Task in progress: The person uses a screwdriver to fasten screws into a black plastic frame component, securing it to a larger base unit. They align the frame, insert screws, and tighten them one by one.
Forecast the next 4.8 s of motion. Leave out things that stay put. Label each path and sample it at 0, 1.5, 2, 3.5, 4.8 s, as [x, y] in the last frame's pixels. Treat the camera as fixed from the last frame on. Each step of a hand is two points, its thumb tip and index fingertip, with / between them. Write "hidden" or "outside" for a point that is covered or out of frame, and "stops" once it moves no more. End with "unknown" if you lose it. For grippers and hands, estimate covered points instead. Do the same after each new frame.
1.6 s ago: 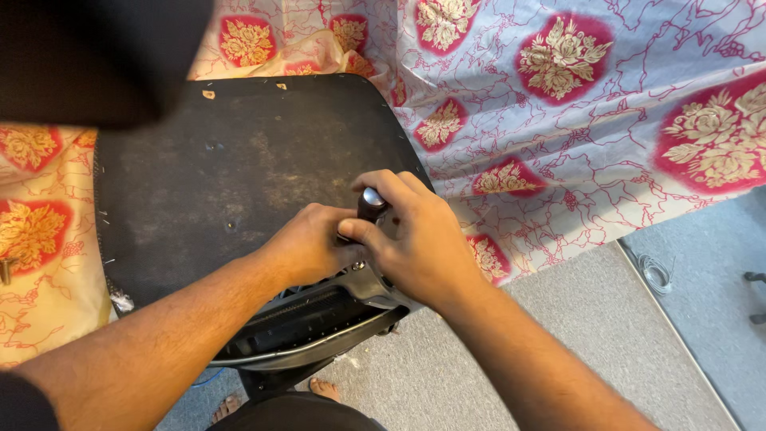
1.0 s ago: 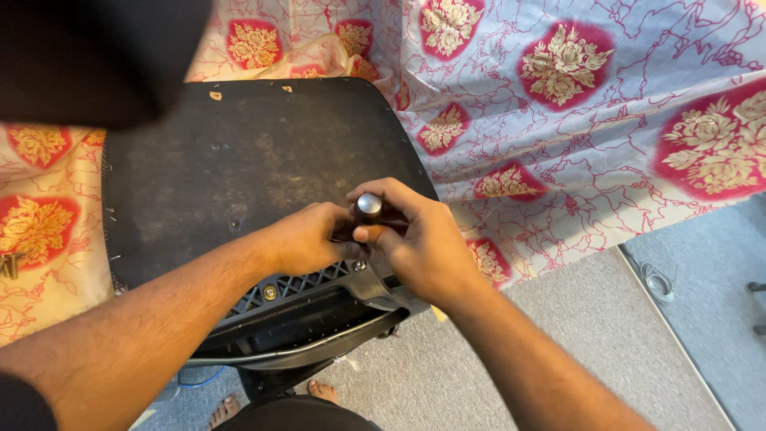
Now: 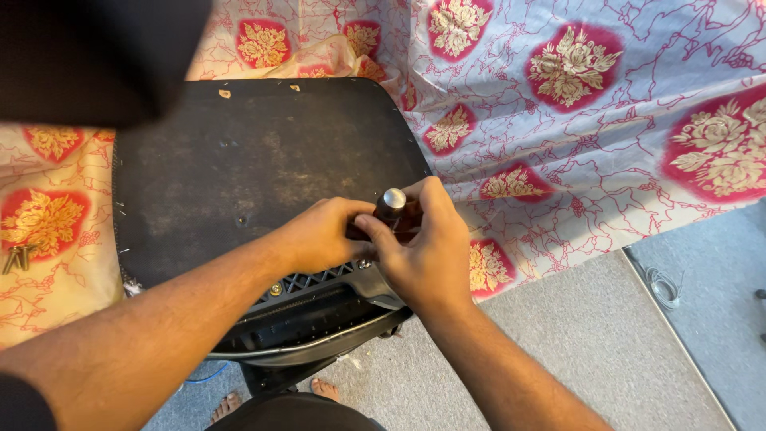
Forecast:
red and black screwdriver: [388, 212] [346, 209] [361, 207] [390, 220] [374, 213]
left hand: [374, 255]/[383, 230] [366, 252]/[372, 228] [367, 251]/[364, 238] [380, 254]/[383, 241] [373, 258]/[371, 242]
right hand: [367, 219]/[399, 203] [352, 230]/[337, 174] [343, 231]/[348, 181] [365, 217]/[401, 205] [354, 234]/[369, 193]

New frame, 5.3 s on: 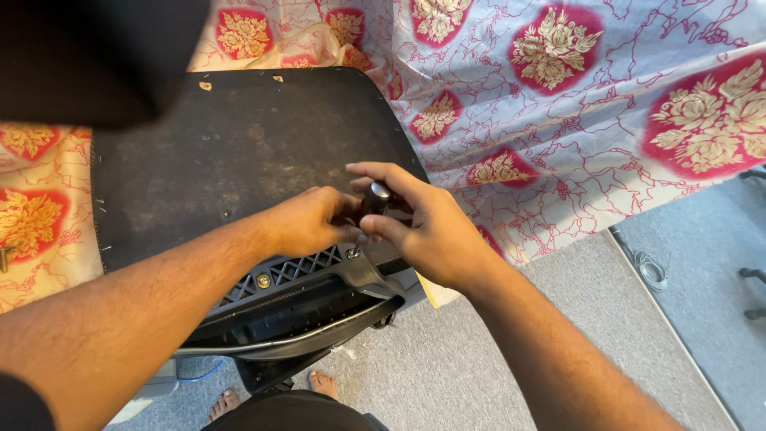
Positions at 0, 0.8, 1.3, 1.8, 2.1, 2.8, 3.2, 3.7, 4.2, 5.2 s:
red and black screwdriver: [373, 204] [355, 199] [367, 203] [368, 205] [363, 198] [392, 208] [388, 201] [365, 192] [357, 199] [375, 200]
left hand: [365, 242]/[372, 228] [363, 243]/[364, 229] [371, 245]/[392, 218] [364, 249]/[372, 236] [366, 245]/[372, 231] [368, 245]/[377, 233] [366, 236]/[381, 223] [357, 241]/[358, 221] [355, 244]/[365, 225] [363, 244]/[371, 226]
right hand: [354, 230]/[352, 183] [343, 223]/[345, 179] [353, 220]/[340, 189] [355, 219]/[361, 180] [349, 222]/[362, 180] [366, 203]/[396, 191] [358, 206]/[392, 192] [363, 204]/[367, 174] [346, 211]/[360, 183] [356, 209]/[376, 179]

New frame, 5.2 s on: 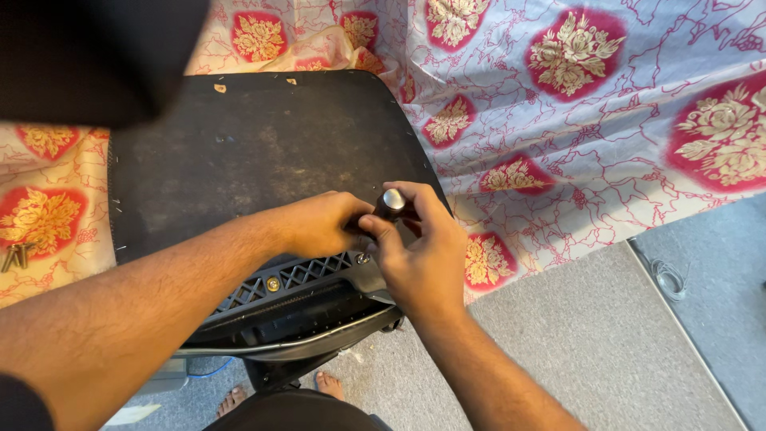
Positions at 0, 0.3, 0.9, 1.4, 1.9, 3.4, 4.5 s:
red and black screwdriver: [387, 210] [376, 211] [393, 205] [385, 210] [392, 209] [404, 290] [404, 308]
left hand: [373, 253]/[382, 235] [377, 256]/[387, 238] [378, 247]/[394, 233] [372, 254]/[377, 237] [364, 250]/[375, 230] [169, 304]/[125, 274] [151, 303]/[90, 281]
right hand: [367, 220]/[388, 190] [362, 236]/[352, 191] [379, 218]/[379, 188] [364, 221]/[376, 191] [364, 221]/[381, 197] [373, 300]/[395, 280] [384, 313]/[399, 280]

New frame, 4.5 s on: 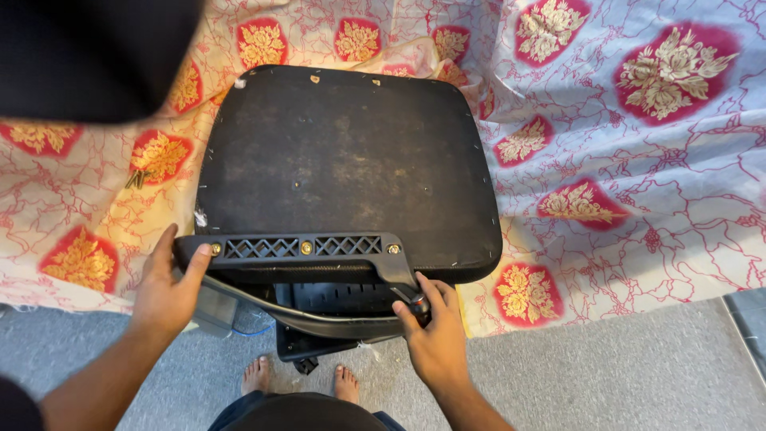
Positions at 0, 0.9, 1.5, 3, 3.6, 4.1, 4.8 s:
red and black screwdriver: [419, 305] outside outside outside outside outside outside
left hand: [207, 251]/[170, 225] outside outside outside outside outside outside
right hand: [398, 304]/[420, 278] outside outside outside outside outside outside

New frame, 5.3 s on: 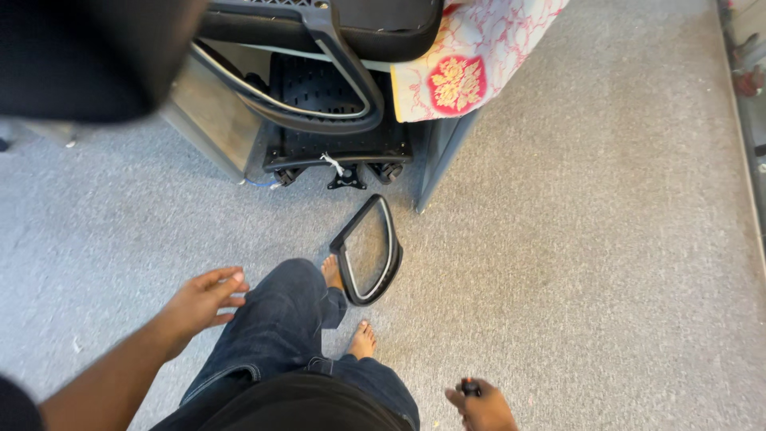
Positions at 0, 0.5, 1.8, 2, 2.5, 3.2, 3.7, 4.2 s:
red and black screwdriver: [470, 389] [443, 357] [376, 286] [352, 254] [268, 189] [351, 230] [385, 208] outside
black loop armrest with silver trim: [373, 251] [373, 251] [373, 251] [373, 251] [218, 71] outside [77, 28] outside
left hand: [238, 277]/[242, 274] [217, 293]/[217, 298] [309, 251]/[304, 256] [291, 223]/[276, 227] [211, 124]/[200, 135] [155, 142]/[170, 155] [41, 15]/[84, 52] outside
right hand: [447, 387]/[454, 390] [419, 328]/[426, 327] [367, 257]/[370, 262] [346, 216]/[344, 224] [249, 129]/[254, 130] [326, 181]/[340, 187] [383, 142]/[397, 128] outside

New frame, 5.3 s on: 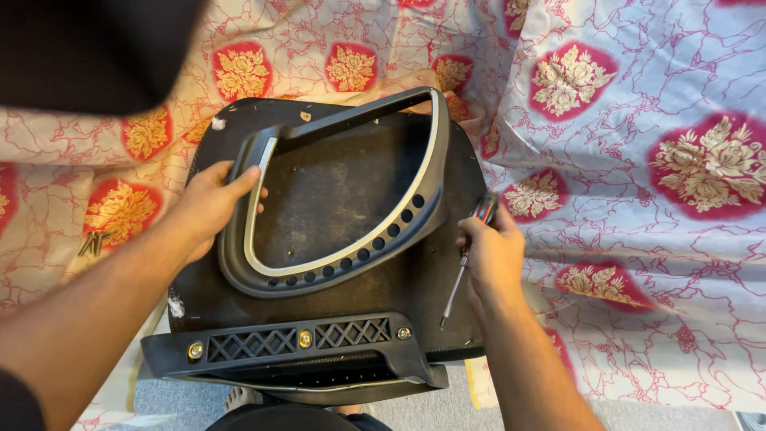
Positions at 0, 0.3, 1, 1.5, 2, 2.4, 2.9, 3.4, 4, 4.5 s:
red and black screwdriver: [469, 248] [354, 219] [300, 227] [297, 268] [420, 212] [417, 211] [438, 218] [398, 238] [415, 213] [454, 195]
black loop armrest with silver trim: [341, 198] [342, 188] [340, 194] [344, 189] [339, 183] [338, 188] [320, 198] [313, 203] [312, 206] [283, 204]
left hand: [257, 172]/[261, 178] [251, 219]/[251, 202] [251, 224]/[254, 211] [252, 225]/[256, 215] [325, 238]/[319, 210] [351, 249]/[346, 249] [305, 262]/[304, 265] [340, 250]/[333, 259] [339, 251]/[330, 268] [347, 238]/[345, 248]
right hand: [462, 219]/[475, 202] [346, 233]/[352, 188] [306, 261]/[302, 218] [316, 292]/[299, 260] [426, 238]/[428, 203] [427, 227]/[418, 200] [445, 235]/[441, 206] [415, 251]/[406, 221] [423, 232]/[424, 200] [456, 224]/[463, 191]

